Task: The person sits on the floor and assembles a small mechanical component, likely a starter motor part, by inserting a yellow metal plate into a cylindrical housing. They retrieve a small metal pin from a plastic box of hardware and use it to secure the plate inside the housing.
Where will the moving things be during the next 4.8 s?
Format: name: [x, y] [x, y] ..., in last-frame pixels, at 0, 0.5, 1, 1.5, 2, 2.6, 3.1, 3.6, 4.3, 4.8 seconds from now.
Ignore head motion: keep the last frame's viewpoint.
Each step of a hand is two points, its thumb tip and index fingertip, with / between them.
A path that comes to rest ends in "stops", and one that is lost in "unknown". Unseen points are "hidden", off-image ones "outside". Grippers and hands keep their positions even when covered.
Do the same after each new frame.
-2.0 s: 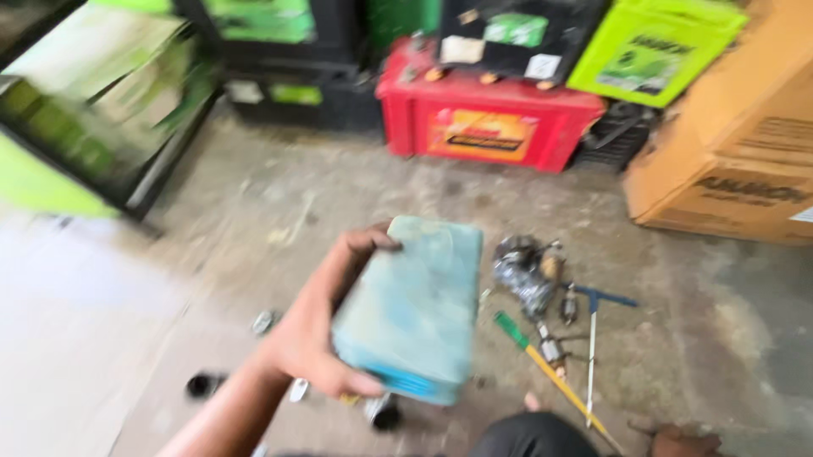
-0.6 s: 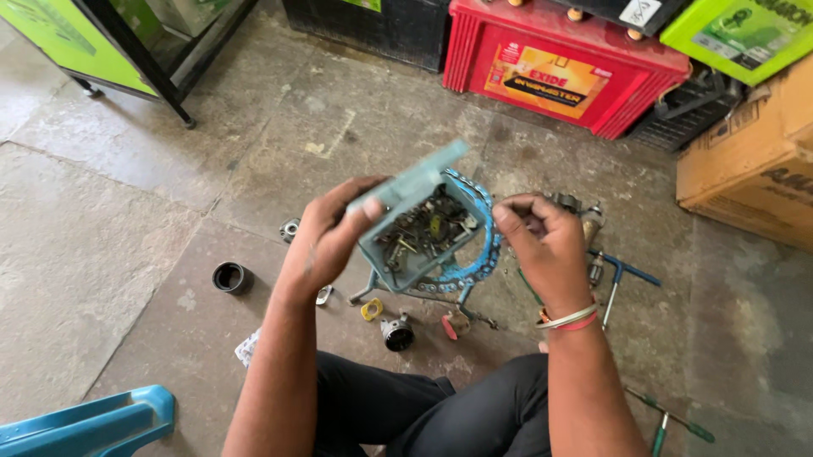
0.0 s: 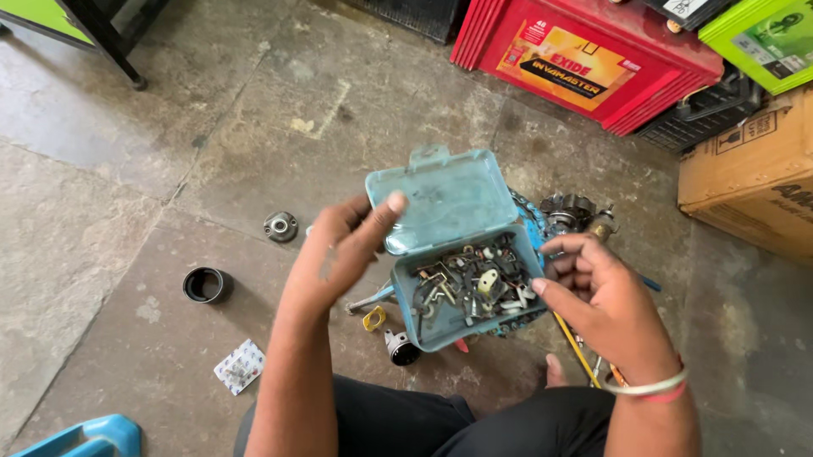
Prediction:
blue plastic hardware box with hinged lid: [455, 251] [478, 238] [453, 252] [429, 243] [415, 244] [420, 249] [420, 248] [417, 245] [418, 243] [405, 246]
small carbon brush with metal tab: hidden hidden hidden hidden hidden hidden hidden hidden [415, 307] [514, 250]
left hand: [401, 205]/[399, 223] [405, 223]/[391, 260] [381, 242]/[394, 238] [390, 269]/[372, 216] [384, 272]/[380, 222] [383, 286]/[380, 216] [386, 288]/[385, 217] [374, 289]/[382, 216] [378, 285]/[384, 217] [370, 281]/[319, 205]
right hand: [540, 287]/[542, 256] [562, 282]/[568, 269] [548, 278]/[553, 265] [487, 273]/[485, 270] [489, 283]/[471, 280] [484, 291]/[461, 276] [466, 299]/[445, 292] [442, 315]/[423, 296] [429, 305]/[425, 293] [520, 261]/[510, 246]

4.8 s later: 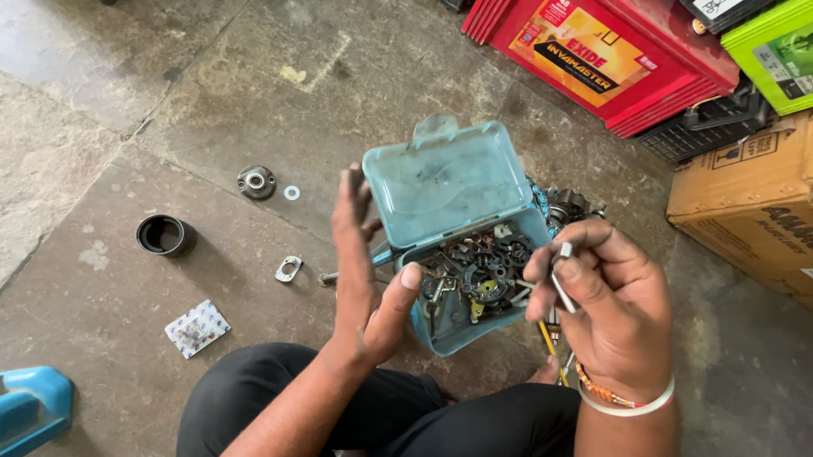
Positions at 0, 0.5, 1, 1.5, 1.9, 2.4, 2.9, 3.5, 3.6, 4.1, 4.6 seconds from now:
small carbon brush with metal tab: [565, 251] [495, 356] [479, 352] [431, 325] [350, 221] [342, 242] stops
left hand: [414, 269]/[355, 175] [491, 366]/[479, 326] [466, 376]/[462, 343] [438, 320]/[434, 300] [385, 239]/[388, 224] [410, 242]/[386, 217] [410, 241]/[385, 216] [408, 241]/[385, 215] [407, 240]/[384, 214] [402, 238]/[382, 212] [399, 235]/[378, 210]
right hand: [571, 264]/[560, 246] [515, 353]/[523, 337] [512, 340]/[539, 325] [527, 295]/[540, 288] [486, 298]/[473, 268] [474, 321]/[453, 274] [532, 287]/[490, 270] [500, 294]/[485, 271] [483, 314]/[464, 287] [485, 298]/[470, 271] [484, 299]/[478, 249]

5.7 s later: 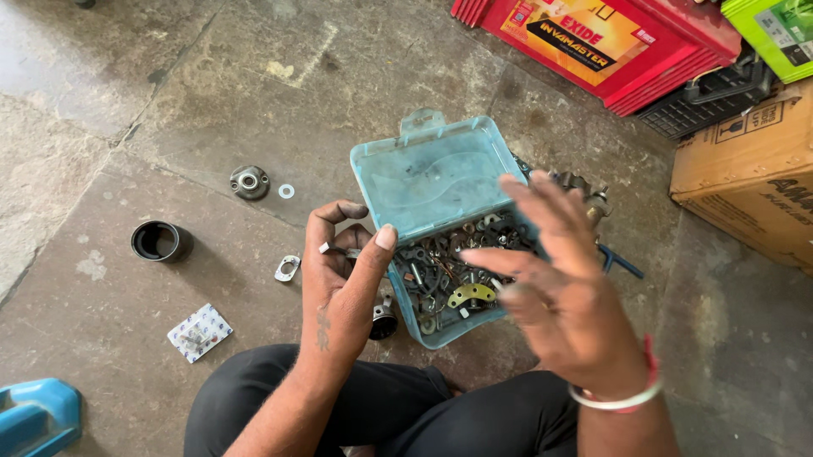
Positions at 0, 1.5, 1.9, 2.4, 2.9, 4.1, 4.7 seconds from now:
small carbon brush with metal tab: [327, 249] [323, 249] [322, 247] [367, 376] [376, 371] [382, 375] [370, 380]
small carbon brush with copper wire: hidden hidden hidden [538, 305] [482, 326] [491, 316] [471, 324]
left hand: [386, 236]/[363, 208] [382, 235]/[359, 208] [381, 236]/[359, 207] [453, 329]/[436, 282] [462, 328]/[453, 312] [463, 339]/[475, 311] [459, 340]/[456, 308]
right hand: [499, 279]/[473, 258] [486, 254]/[482, 232] [475, 264]/[475, 247] [546, 298]/[530, 297] [521, 318]/[507, 325] [507, 310]/[513, 291] [492, 319]/[496, 300]

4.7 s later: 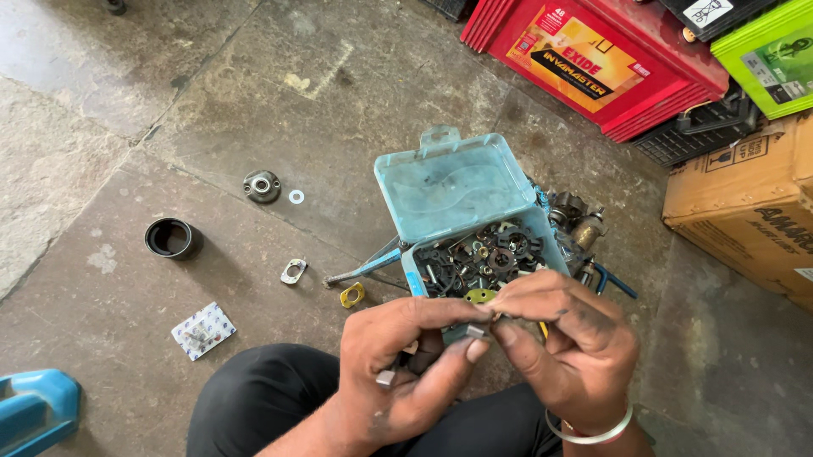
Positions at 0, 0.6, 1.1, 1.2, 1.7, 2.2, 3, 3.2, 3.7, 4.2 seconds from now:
small carbon brush with metal tab: [386, 377] [340, 247] [360, 260] [365, 269] [366, 273] [366, 275] [374, 284] stops
small carbon brush with copper wire: [483, 328] [359, 241] [372, 271] [376, 274] [377, 274] [377, 274] [383, 278] stops
left hand: [472, 342]/[469, 311] [374, 241]/[381, 235] [427, 253]/[401, 225] [427, 253]/[417, 233] [423, 254]/[419, 246] [423, 257]/[418, 246] [427, 270]/[423, 251] [426, 269]/[421, 251] [434, 262]/[426, 253] [432, 257]/[427, 251]
right hand: [502, 324]/[506, 306] [582, 269]/[547, 257] [625, 262]/[572, 257] [580, 260]/[539, 238] [552, 280]/[532, 277] [531, 314]/[491, 300] [646, 273]/[575, 263] [652, 249]/[595, 254] [599, 264]/[553, 256] [589, 259]/[544, 264]

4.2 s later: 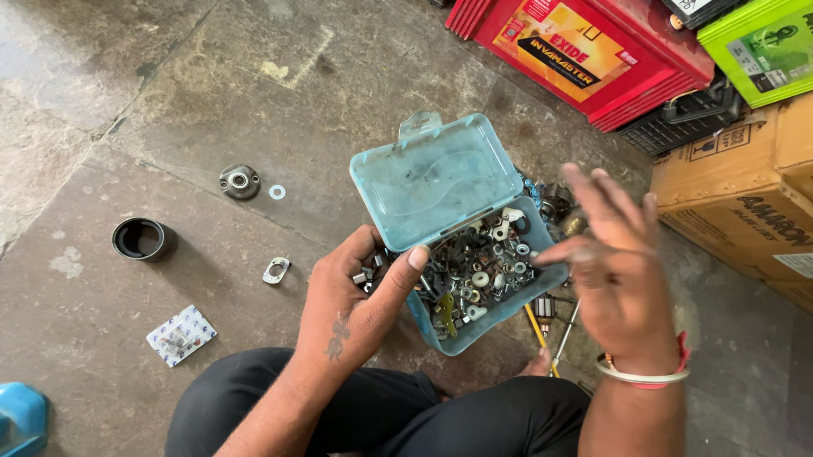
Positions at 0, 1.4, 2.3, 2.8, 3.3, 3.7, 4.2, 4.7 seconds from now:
blue plastic hardware box with hinged lid: [453, 231] [484, 248] [356, 179] [344, 190] stops
yellow brush holder plate: hidden hidden [354, 293] [354, 293] [353, 287] [378, 298] [428, 320] [522, 301]
worn yellowish brush holder plate: [276, 270] [276, 270] [276, 270] [298, 257] [329, 238] [367, 215] [387, 247] [481, 306]
small carbon brush with metal tab: [360, 278] hidden hidden hidden hidden hidden hidden [386, 304]
left hand: [419, 251]/[414, 243] [426, 267]/[384, 273] [333, 190]/[323, 223] [312, 247]/[288, 239] [312, 207]/[284, 216] [338, 209]/[366, 218] [354, 249]/[382, 240] [457, 300]/[467, 310]
right hand: [581, 252]/[534, 255] [519, 265]/[539, 183] [668, 194]/[660, 168] [607, 294]/[589, 291] [362, 327]/[351, 302] [352, 304]/[358, 289] [452, 343]/[443, 330] [552, 325]/[564, 301]

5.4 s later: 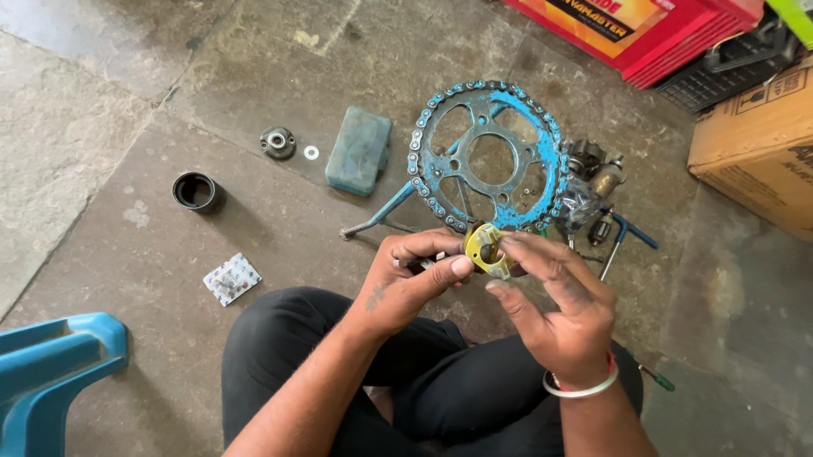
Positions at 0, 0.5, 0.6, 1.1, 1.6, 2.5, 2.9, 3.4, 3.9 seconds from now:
yellow brush holder plate: [490, 250] [491, 258] [490, 257] [486, 262] [499, 301] [487, 280] stops
worn yellowish brush holder plate: [480, 250] hidden hidden hidden [494, 298] hidden hidden hidden hidden
small carbon brush with metal tab: [398, 263] [401, 265] [402, 265] [403, 264] [406, 311] hidden hidden hidden hidden
left hand: [463, 267]/[475, 255] [465, 268]/[478, 266] [464, 269]/[478, 265] [460, 271]/[475, 269] [477, 322]/[487, 299] [457, 280]/[481, 281] [455, 282]/[481, 278] [457, 281]/[476, 287] [458, 283]/[479, 287]
right hand: [494, 281]/[510, 244] [480, 293]/[500, 267] [480, 290]/[505, 260] [511, 281]/[512, 248] [517, 291]/[511, 278] [518, 298]/[507, 286] stops

